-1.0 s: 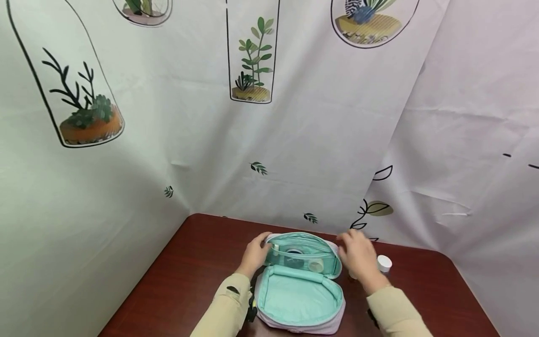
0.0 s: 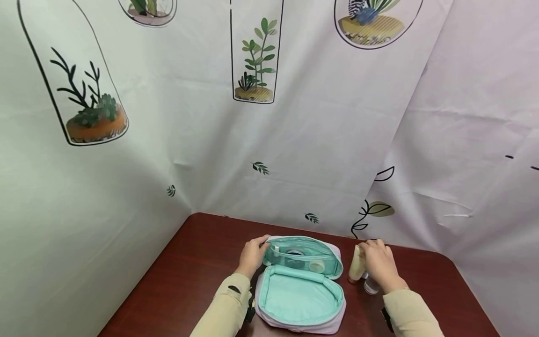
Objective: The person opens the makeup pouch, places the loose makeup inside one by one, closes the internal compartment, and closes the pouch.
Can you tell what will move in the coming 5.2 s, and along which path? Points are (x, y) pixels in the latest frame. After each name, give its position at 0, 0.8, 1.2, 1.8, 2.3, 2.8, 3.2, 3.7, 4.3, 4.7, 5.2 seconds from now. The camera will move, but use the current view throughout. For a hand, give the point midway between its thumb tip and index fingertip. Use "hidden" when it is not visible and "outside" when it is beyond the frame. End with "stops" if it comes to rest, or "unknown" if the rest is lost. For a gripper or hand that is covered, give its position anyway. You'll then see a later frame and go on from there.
cream-yellow cosmetic tube: (357, 264) (319, 270) (292, 274) (293, 280) stops
clear bottle with white cap: (373, 283) (373, 283) (373, 283) (373, 283) (373, 283) (373, 276) (374, 274) (371, 269) (335, 268) (305, 277) (282, 285)
right hand: (359, 255) (327, 261) (307, 274) (312, 284) (324, 278) (373, 262) (377, 271) (375, 266) (341, 265) (315, 273) (292, 288)

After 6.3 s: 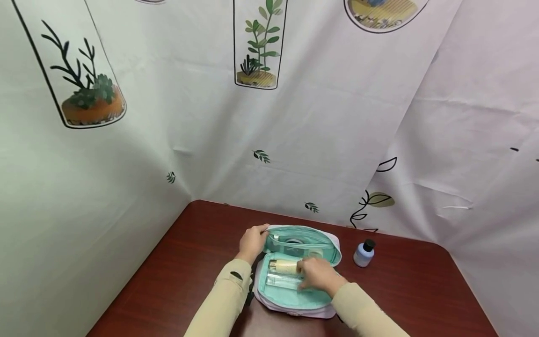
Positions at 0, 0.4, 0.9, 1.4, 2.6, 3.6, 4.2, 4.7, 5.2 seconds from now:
blue bottle with black cap: (364, 254) (364, 254) (363, 255) (365, 260) (293, 281) (285, 294) (301, 293) stops
left hand: (265, 230) (265, 230) (265, 231) (265, 231) (265, 230) (264, 230) (264, 231) (273, 227) (330, 262)
right hand: (297, 283) (345, 235) (367, 251) (366, 256) (306, 281) (301, 304) (318, 266) (337, 245) (336, 247)

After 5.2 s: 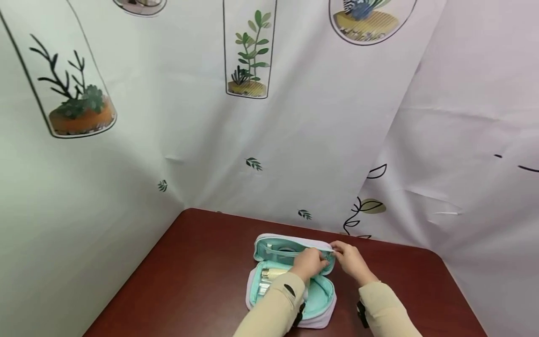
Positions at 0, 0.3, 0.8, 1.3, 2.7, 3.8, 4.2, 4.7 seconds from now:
left hand: (323, 269) (327, 266) (328, 264) (325, 264) (314, 262) (303, 261) (294, 260) (283, 259)

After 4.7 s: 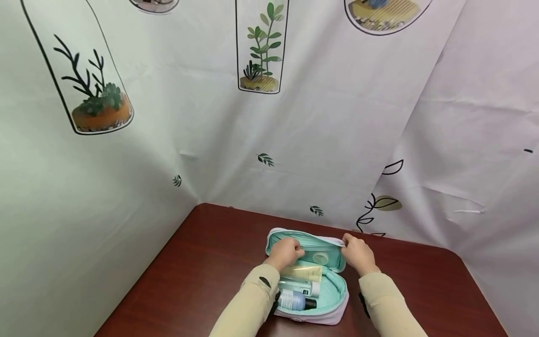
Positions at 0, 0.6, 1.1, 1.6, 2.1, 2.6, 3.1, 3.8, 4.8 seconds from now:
lilac makeup pouch with mint lining: (306, 276) (306, 275) (304, 275) (305, 275) (305, 275) (304, 275) (304, 276) (306, 263) (308, 267)
left hand: (294, 255) (282, 252) (276, 250) (271, 249) (268, 248) (264, 244) (261, 245) (262, 233) (288, 252)
right hand: (343, 252) (343, 251) (344, 251) (343, 251) (343, 251) (342, 250) (339, 260) (342, 249) (341, 267)

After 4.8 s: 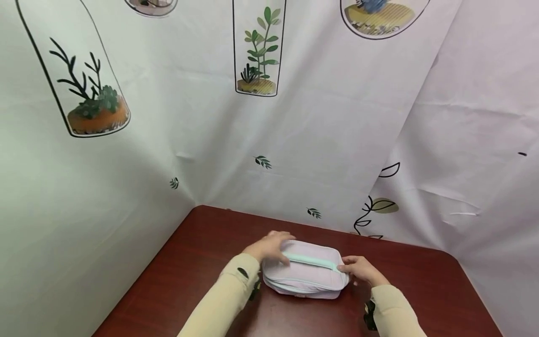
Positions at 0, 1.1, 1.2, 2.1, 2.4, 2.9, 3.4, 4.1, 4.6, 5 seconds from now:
left hand: (285, 255) (292, 265) (293, 265) (293, 264) stops
right hand: (338, 269) (327, 256) (329, 256) (335, 254) (340, 256) (346, 261) stops

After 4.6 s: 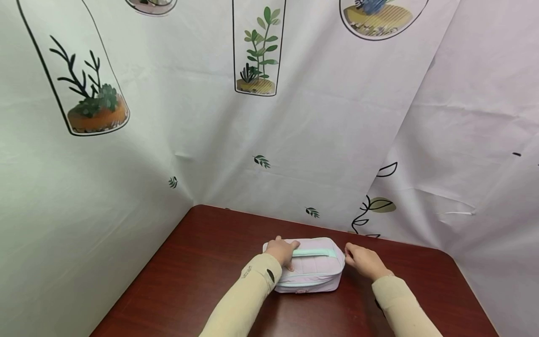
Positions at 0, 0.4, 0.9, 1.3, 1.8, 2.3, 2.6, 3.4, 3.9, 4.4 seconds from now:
left hand: (293, 260) (293, 259) (292, 261) (294, 261) (297, 260) (298, 260) (299, 261) (299, 260) (299, 260) (299, 273)
right hand: (347, 260) (346, 259) (344, 260) (342, 259) (340, 259) (337, 258) (336, 258) (334, 262) (331, 273) (332, 272)

